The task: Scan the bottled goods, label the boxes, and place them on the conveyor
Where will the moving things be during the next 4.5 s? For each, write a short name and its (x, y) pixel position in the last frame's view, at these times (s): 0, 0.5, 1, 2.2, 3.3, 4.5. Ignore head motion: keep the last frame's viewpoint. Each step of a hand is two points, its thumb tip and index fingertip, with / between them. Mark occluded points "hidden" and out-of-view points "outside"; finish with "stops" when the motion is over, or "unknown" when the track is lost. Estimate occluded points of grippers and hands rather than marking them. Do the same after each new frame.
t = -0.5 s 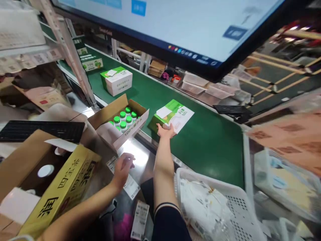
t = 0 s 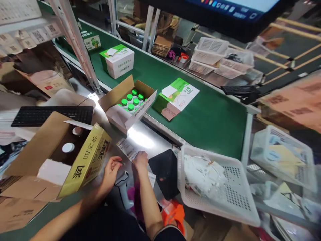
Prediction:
white shipping label: (126, 147) outside hidden hidden hidden hidden
white shipping label: (148, 178) outside hidden hidden hidden hidden
left hand: (120, 162)/(120, 159) (109, 190)/(114, 182) outside outside outside outside
right hand: (134, 160)/(137, 154) (115, 185)/(122, 176) outside unknown

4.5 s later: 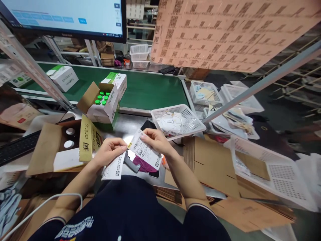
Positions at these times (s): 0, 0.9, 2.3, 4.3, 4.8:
white shipping label: (145, 149) (140, 169) (113, 108) (143, 81) hidden
white shipping label: (114, 166) (112, 175) hidden (147, 117) (129, 154)
open carton of green-capped bottles: (102, 105) (102, 105) (105, 103) (128, 85) (128, 85)
left hand: (128, 147)/(127, 150) (133, 158)/(127, 160) unknown
right hand: (139, 139)/(142, 140) (131, 161)/(127, 149) (109, 105)/(116, 107) (152, 110)/(154, 113) (125, 149)/(127, 134)

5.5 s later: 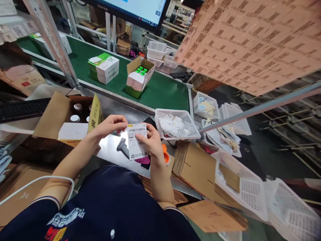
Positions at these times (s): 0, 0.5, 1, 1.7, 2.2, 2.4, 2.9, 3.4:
white shipping label: (137, 141) (138, 142) (139, 141) (133, 147) (128, 149) (128, 149) (94, 140) hidden
left hand: (130, 125)/(126, 128) (131, 130)/(127, 131) (132, 128)/(126, 129) (127, 138)/(123, 139) (125, 141)/(122, 142) (127, 141)/(123, 142) (85, 134)/(86, 134) (44, 156)/(49, 158)
right hand: (135, 135)/(140, 126) (136, 137)/(139, 130) (136, 136)/(138, 131) (128, 140)/(131, 138) (125, 143)/(127, 140) (124, 144)/(124, 138) (87, 132)/(93, 132) (69, 121)/(72, 120)

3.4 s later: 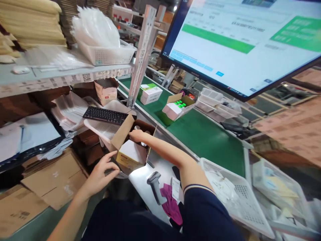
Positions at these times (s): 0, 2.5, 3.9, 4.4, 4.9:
white shipping label: hidden (125, 155) (142, 161) (140, 161) (150, 158)
open yellow carton of tea bottles: (134, 144) (134, 144) (134, 144) (132, 142) (143, 136)
white-capped tea bottle: hidden (136, 139) (142, 141) (137, 140) (146, 135)
left hand: (119, 167)/(119, 170) (124, 149)/(123, 151) (124, 159)/(118, 155) (123, 157)/(131, 161) (141, 141)/(145, 144)
right hand: (132, 140)/(132, 138) (135, 130)/(139, 127) (153, 153)/(153, 150) (165, 128)/(156, 130) (175, 128)/(167, 131)

